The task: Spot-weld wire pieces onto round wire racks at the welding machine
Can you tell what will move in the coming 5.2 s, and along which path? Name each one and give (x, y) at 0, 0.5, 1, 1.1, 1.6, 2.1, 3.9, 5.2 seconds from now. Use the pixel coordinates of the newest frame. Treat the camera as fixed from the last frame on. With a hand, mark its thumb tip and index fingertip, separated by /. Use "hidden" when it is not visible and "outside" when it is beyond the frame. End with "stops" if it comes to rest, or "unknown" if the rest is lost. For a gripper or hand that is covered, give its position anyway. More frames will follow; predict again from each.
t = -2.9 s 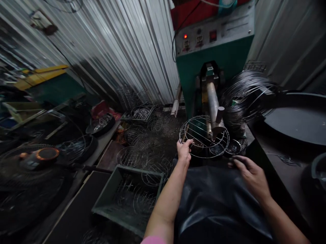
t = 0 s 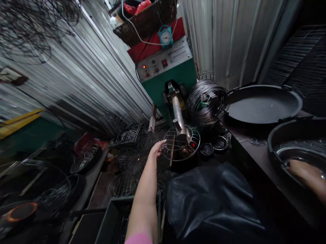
round wire rack: (180, 143) (177, 147) (177, 149) (177, 148) (176, 149) (177, 148) (178, 141) (178, 141)
short wire piece: hidden hidden (278, 174) (259, 184) hidden hidden hidden hidden
left hand: (167, 140)/(166, 142) (161, 145)/(162, 151) (163, 150)/(163, 151) (164, 150)/(163, 151) (164, 151)/(162, 152) (164, 150)/(161, 151) (167, 144)/(165, 146) (168, 146)/(166, 146)

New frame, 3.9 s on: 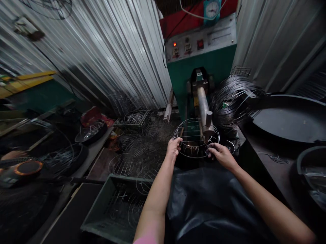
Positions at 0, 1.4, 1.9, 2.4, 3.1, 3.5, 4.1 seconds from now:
round wire rack: (197, 138) (197, 138) (198, 140) (200, 141) (202, 143) (203, 151) (204, 153)
right hand: (207, 148)/(207, 149) (207, 148)/(205, 149) (207, 147)/(206, 149) (229, 159)/(226, 155) (221, 139)/(217, 141) (215, 151)/(213, 153) (211, 149)/(211, 151)

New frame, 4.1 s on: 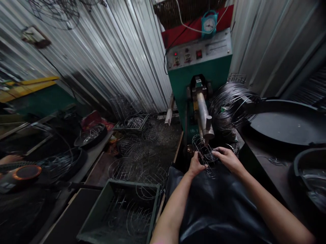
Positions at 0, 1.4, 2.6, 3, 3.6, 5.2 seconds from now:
round wire rack: (205, 155) (204, 156) (193, 167) (193, 165) (193, 158) (204, 163)
dark pliers: hidden hidden outside outside (281, 213) hidden
left hand: (207, 166)/(202, 157) (206, 168)/(201, 162) (200, 177)/(193, 172) (200, 176)/(194, 172) (194, 170)/(195, 168) (206, 174)/(200, 166)
right hand: (211, 151)/(211, 153) outside outside outside (283, 223)/(286, 222) unknown

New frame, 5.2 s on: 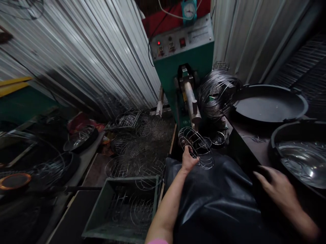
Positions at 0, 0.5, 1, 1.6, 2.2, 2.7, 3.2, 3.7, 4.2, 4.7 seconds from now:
round wire rack: (196, 147) (195, 143) (196, 144) (195, 143) (195, 142) (192, 141) (192, 141) (197, 144) (196, 143) (197, 142)
left hand: (198, 157)/(192, 151) (199, 152)/(193, 146) (201, 152)/(194, 146) (200, 151)/(193, 146) (198, 150)/(193, 146) (197, 151)/(192, 146) (199, 149)/(193, 145) (201, 151)/(194, 147) (200, 149)/(193, 143) (199, 146)/(193, 141)

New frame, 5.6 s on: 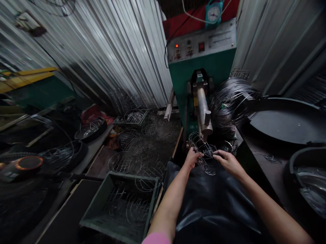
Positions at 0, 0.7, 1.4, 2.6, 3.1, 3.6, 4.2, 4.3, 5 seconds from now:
left hand: (204, 154)/(198, 150) (204, 153)/(198, 152) (201, 150)/(197, 151) (198, 143)/(198, 148) (197, 156)/(194, 146) (201, 157)/(199, 145) (199, 156)/(197, 143) (200, 154)/(197, 141) (202, 152)/(196, 141)
right hand: (213, 155)/(212, 156) (213, 153)/(212, 156) (212, 157)/(211, 158) (212, 157)/(211, 157) (214, 164)/(212, 164) (214, 154)/(212, 155) (214, 159)/(214, 160) (213, 155)/(212, 157) (209, 151)/(208, 153)

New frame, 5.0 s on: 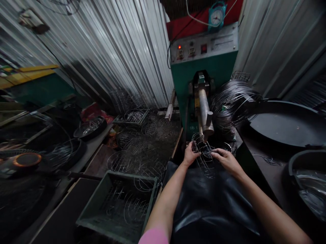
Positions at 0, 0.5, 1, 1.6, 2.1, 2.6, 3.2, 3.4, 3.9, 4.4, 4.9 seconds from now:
left hand: (202, 152)/(196, 142) (202, 150)/(196, 141) (204, 165)/(199, 149) (203, 152)/(198, 148) (202, 150)/(198, 147) (201, 152)/(199, 150) (201, 150)/(200, 150) (201, 152)/(200, 152) (199, 148)/(199, 151) (199, 149)/(200, 153) (197, 146)/(200, 152)
right hand: (210, 152)/(209, 153) (212, 156)/(212, 158) (217, 167)/(216, 168) (211, 151)/(209, 152) (211, 152)/(210, 154) (213, 154)/(212, 156) (210, 148)/(209, 150) (210, 149)/(210, 150) (213, 153)/(212, 155) (214, 156)/(214, 157) (210, 147)/(209, 149)

